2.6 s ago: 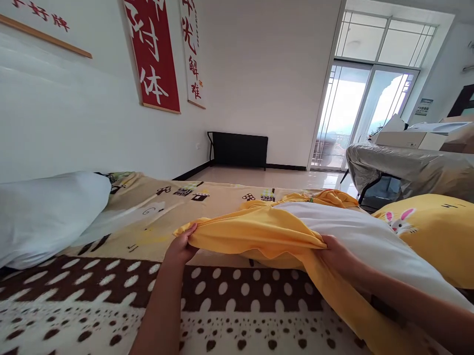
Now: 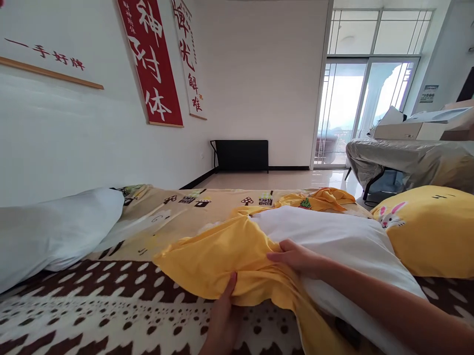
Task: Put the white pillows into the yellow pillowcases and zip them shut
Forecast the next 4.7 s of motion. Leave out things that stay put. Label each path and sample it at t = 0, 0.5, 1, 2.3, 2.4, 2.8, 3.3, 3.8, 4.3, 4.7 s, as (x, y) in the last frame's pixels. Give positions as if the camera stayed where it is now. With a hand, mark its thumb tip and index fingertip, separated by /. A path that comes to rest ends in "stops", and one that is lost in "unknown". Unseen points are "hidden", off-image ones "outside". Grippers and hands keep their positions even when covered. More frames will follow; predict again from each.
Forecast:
yellow pillowcase: (237, 258) (238, 261) (240, 257) (252, 255) (252, 258) (242, 257) (247, 263) (249, 269) stops
white pillow: (337, 254) (337, 254) (337, 254) (341, 259) (342, 262) (339, 264) (343, 266) (348, 271) (343, 271) (343, 271)
left hand: (239, 270)/(231, 264) (243, 285)/(238, 268) (248, 287)/(248, 269) (227, 275)/(227, 267) (232, 282)/(232, 275) (252, 280)/(250, 277) (284, 302)/(278, 291) (285, 311)/(289, 306) (220, 245)/(206, 250) (220, 232)/(215, 240)
right hand: (267, 261)/(272, 261) (274, 281)/(271, 274) (268, 262)/(268, 261) (294, 233)/(299, 234) (287, 230)/(294, 231) (256, 223)/(260, 225) (270, 219)/(277, 223) (273, 224)/(278, 224) (290, 258)/(289, 252) (303, 256)/(299, 252)

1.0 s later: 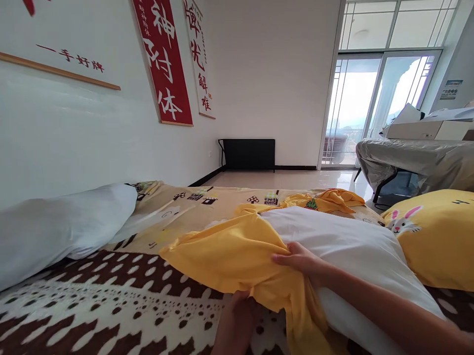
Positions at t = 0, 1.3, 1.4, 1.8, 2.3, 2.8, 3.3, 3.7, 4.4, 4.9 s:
yellow pillowcase: (244, 256) (256, 254) (256, 257) (246, 255) (251, 262) (253, 269) (252, 274) (253, 272) (241, 282) (243, 266)
white pillow: (344, 258) (348, 264) (349, 267) (346, 269) (350, 271) (355, 277) (350, 276) (350, 276) (350, 276) (323, 260)
left hand: (251, 286)/(251, 268) (231, 273)/(231, 265) (236, 280)/(236, 273) (255, 279)/(254, 276) (288, 304)/(281, 291) (288, 313)/(292, 308) (225, 243)/(211, 247) (225, 230)/(220, 238) (205, 252)/(202, 250) (218, 224)/(218, 231)
right hand: (272, 263)/(271, 262) (299, 235)/(304, 236) (292, 231)/(299, 232) (260, 223)/(265, 224) (274, 219)/(282, 224) (278, 225)/(282, 225) (295, 260)/(294, 253) (308, 259)/(304, 254) (293, 248)/(297, 249) (293, 216)/(291, 210)

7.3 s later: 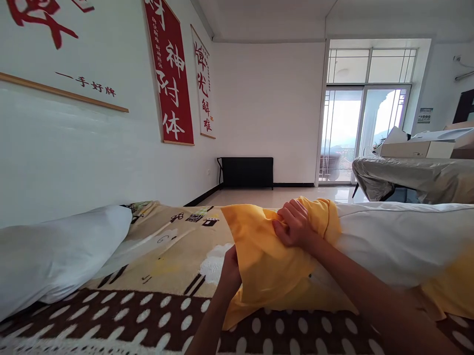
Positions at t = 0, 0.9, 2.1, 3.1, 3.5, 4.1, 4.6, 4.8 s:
yellow pillowcase: (274, 258) (266, 255) (279, 254) (298, 241) (294, 242) (295, 244) (286, 244) (286, 244)
left hand: (258, 257)/(255, 255) (244, 245)/(243, 242) (257, 257)/(260, 254) (281, 267)/(276, 257) (271, 260)/(277, 265) (266, 255)/(267, 261) (243, 240)/(241, 243) (252, 243)/(252, 249)
right hand: (276, 221)/(279, 226) (276, 237)/(271, 238) (284, 253)/(284, 244) (286, 257)/(289, 263) (288, 251)/(288, 257) (280, 256)/(280, 259) (282, 264)/(287, 269) (278, 262)/(274, 255)

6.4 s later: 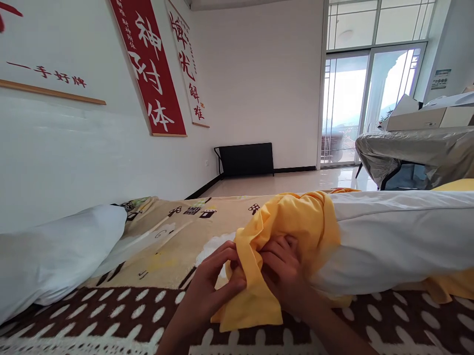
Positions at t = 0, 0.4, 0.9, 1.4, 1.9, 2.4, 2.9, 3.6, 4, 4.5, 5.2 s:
yellow pillowcase: (281, 237) (281, 238) (277, 236) (285, 237) (285, 235) (272, 235) (256, 260) (262, 271) (260, 270) (266, 269) (260, 274)
white pillow: (393, 242) (392, 243) (391, 242) (391, 243) (392, 242) (388, 240) (390, 246) (388, 263) (384, 260) (394, 257) (388, 264)
left hand: (245, 275)/(242, 274) (234, 271)/(230, 280) (229, 268)/(224, 280) (260, 300)/(254, 270) (237, 273)/(247, 259) (223, 249)/(216, 247) (209, 243)/(204, 245) (224, 263)/(223, 255) (214, 250)/(206, 252) (209, 261)/(196, 274) (211, 252)/(213, 243)
right hand: (259, 263)/(256, 268) (257, 266)/(259, 272) (251, 276)/(250, 270) (257, 269)/(253, 275) (261, 259)/(259, 264) (259, 258)/(253, 262) (247, 236)/(232, 212) (231, 212)/(243, 226) (228, 238)/(236, 234) (231, 254)/(221, 251) (213, 246)/(225, 247)

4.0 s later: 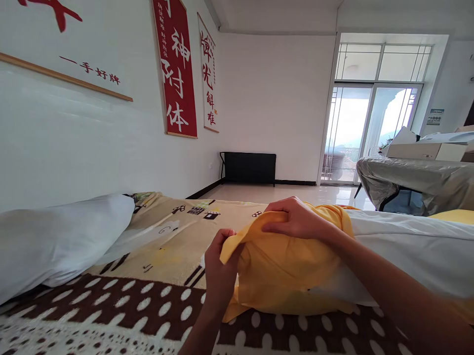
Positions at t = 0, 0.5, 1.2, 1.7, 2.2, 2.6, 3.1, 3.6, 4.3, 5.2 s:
yellow pillowcase: (285, 261) (289, 263) (285, 264) (285, 267) (285, 262) (294, 254) (297, 254) (295, 255) (296, 255) (290, 255)
left hand: (243, 241)/(235, 242) (237, 250)/(226, 260) (243, 241)/(241, 235) (242, 249)/(240, 245) (240, 249)/(236, 239) (243, 236)/(244, 229) (247, 248)/(237, 238) (246, 244)/(248, 252) (241, 237)/(239, 244) (249, 244)/(248, 253)
right hand: (262, 229)/(265, 228) (258, 245)/(250, 242) (249, 234)/(255, 238) (257, 236)/(253, 230) (264, 211)/(264, 221) (264, 248)/(260, 252) (261, 247)/(265, 255) (258, 269)/(265, 265) (262, 263)/(272, 267) (260, 262)/(272, 255)

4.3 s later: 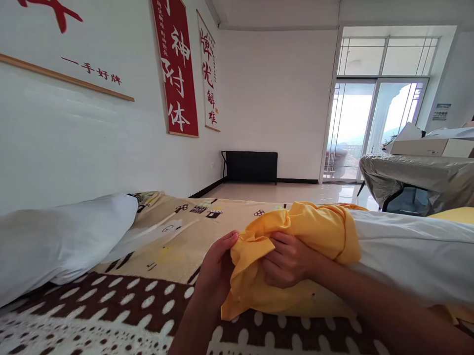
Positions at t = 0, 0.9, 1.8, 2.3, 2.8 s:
yellow pillowcase: (296, 254) (290, 255) (288, 268) (297, 259) (282, 275)
left hand: (241, 237)/(238, 243) (248, 244)/(248, 253) (234, 258)/(238, 239) (245, 250)/(242, 254) (242, 264)/(231, 275)
right hand: (262, 263)/(272, 267) (259, 262)/(272, 255) (253, 240)/(259, 244) (249, 251)/(249, 256) (271, 235)/(277, 236)

